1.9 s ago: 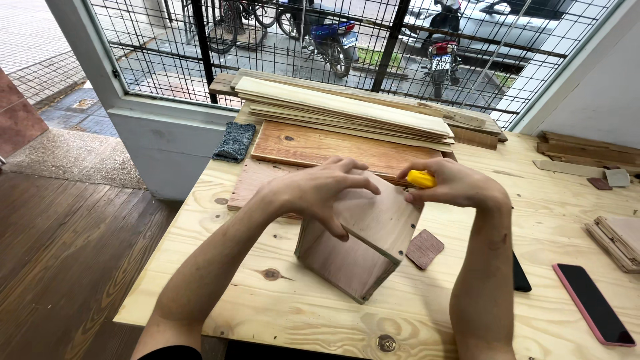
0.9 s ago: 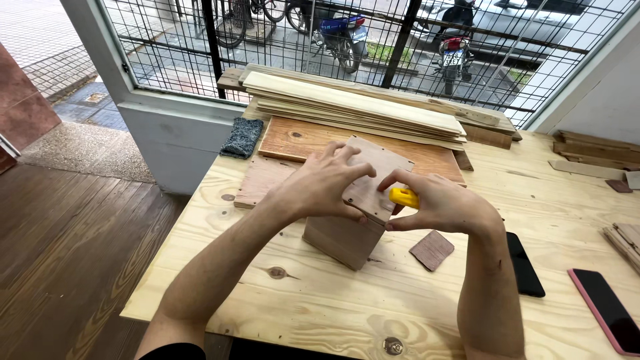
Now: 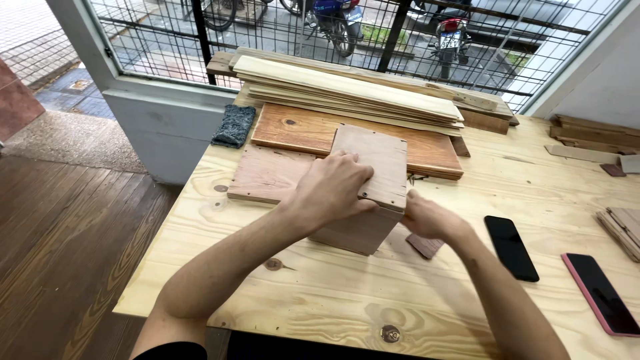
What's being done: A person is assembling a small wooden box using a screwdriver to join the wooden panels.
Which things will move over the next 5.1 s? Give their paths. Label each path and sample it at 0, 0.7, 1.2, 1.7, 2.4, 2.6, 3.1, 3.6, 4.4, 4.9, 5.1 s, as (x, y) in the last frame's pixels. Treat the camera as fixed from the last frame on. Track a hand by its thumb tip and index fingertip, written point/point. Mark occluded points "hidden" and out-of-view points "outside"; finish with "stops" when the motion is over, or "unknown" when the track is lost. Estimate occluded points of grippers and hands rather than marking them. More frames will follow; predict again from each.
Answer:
yellow-handled screwdriver: (413, 203) (424, 230) (424, 230) (424, 230) (424, 230) (424, 230) (424, 230) (454, 176) (444, 134) (450, 143) (452, 141)
small dark screw: hidden hidden hidden (415, 176) (399, 195) (397, 198) (395, 198) (395, 198) (394, 190) (395, 196) (396, 195)
left hand: (374, 206)/(365, 183) (371, 207)/(364, 183) (368, 208)/(366, 178) (371, 205)/(365, 180) (368, 169)/(354, 182) (365, 166)/(351, 179) (361, 171)/(351, 179) (371, 183)/(370, 181) (386, 200)/(397, 191) (390, 202)/(401, 178) (392, 203)/(403, 175)
right hand: (394, 217)/(392, 198) (424, 184)/(419, 178) (421, 183)/(420, 180) (421, 171)/(417, 167) (400, 202)/(394, 193) (401, 203)/(398, 200) (409, 207)/(405, 195) (442, 171)/(436, 168) (460, 110)/(471, 65) (439, 124)/(473, 75) (446, 120)/(475, 72)

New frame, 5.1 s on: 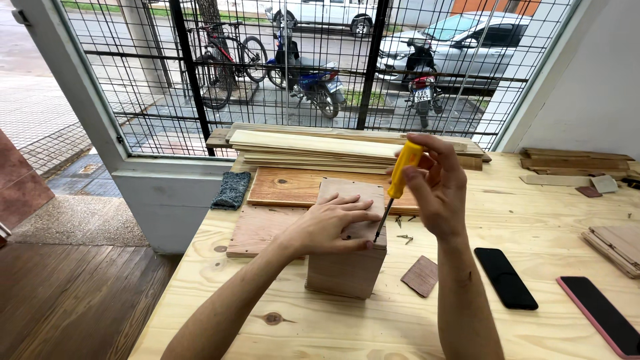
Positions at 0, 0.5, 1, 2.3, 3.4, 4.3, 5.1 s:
left hand: (374, 247)/(381, 220) (374, 247)/(381, 220) (374, 246)/(381, 220) (362, 263)/(374, 215) (364, 264)/(370, 211) (357, 267)/(363, 208) (357, 266)/(364, 209)
right hand: (400, 171)/(413, 133) (407, 171)/(416, 141) (413, 163)/(422, 135) (421, 165)/(423, 139) (413, 171)/(428, 139) (415, 172)/(424, 136) (421, 169)/(425, 137)

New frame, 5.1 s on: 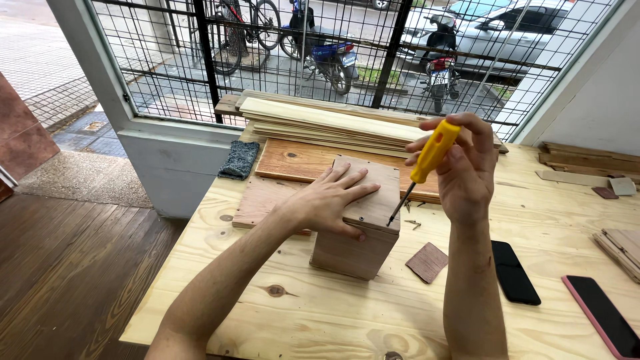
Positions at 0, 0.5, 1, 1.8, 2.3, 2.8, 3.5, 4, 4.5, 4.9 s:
right hand: (447, 148)/(456, 114) (437, 149)/(458, 115) (433, 154)/(450, 118) (443, 146)/(459, 113) (452, 146)/(465, 118) (446, 141)/(457, 112) (440, 143)/(453, 112) (437, 145)/(459, 114) (441, 139)/(450, 111) (434, 142)/(453, 111)

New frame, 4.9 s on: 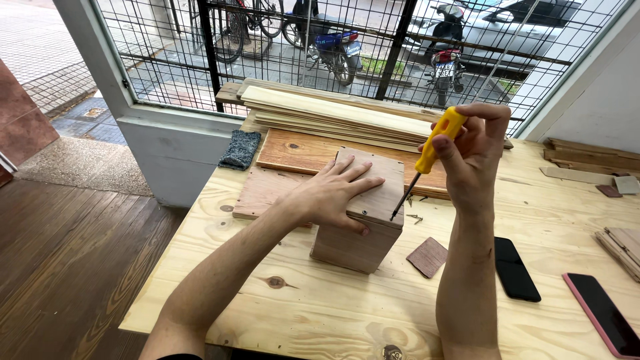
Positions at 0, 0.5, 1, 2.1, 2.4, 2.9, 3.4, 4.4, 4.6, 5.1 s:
yellow-handled screwdriver: (426, 163) (427, 163) (423, 163) (422, 167) (422, 167) (418, 172) (421, 167) (418, 157) stops
right hand: (445, 133)/(465, 101) (441, 136)/(461, 105) (441, 135)/(457, 101) (442, 125)/(439, 107) (444, 130)/(440, 115) (442, 132)/(439, 120) (453, 127)/(450, 112) (445, 114)/(442, 98) (421, 122)/(427, 106) (422, 123)/(432, 103)

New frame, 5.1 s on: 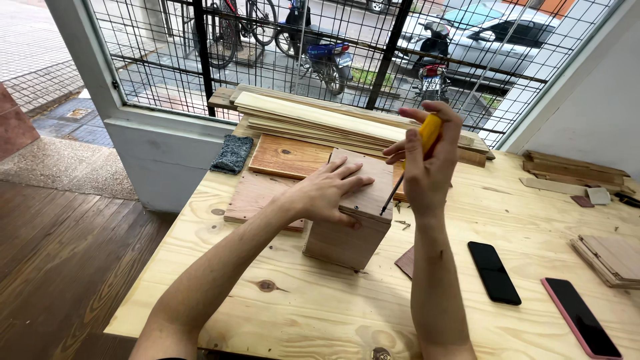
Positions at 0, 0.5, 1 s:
right hand: (416, 129)/(425, 110) (433, 124)/(432, 116) (430, 125)/(426, 115)

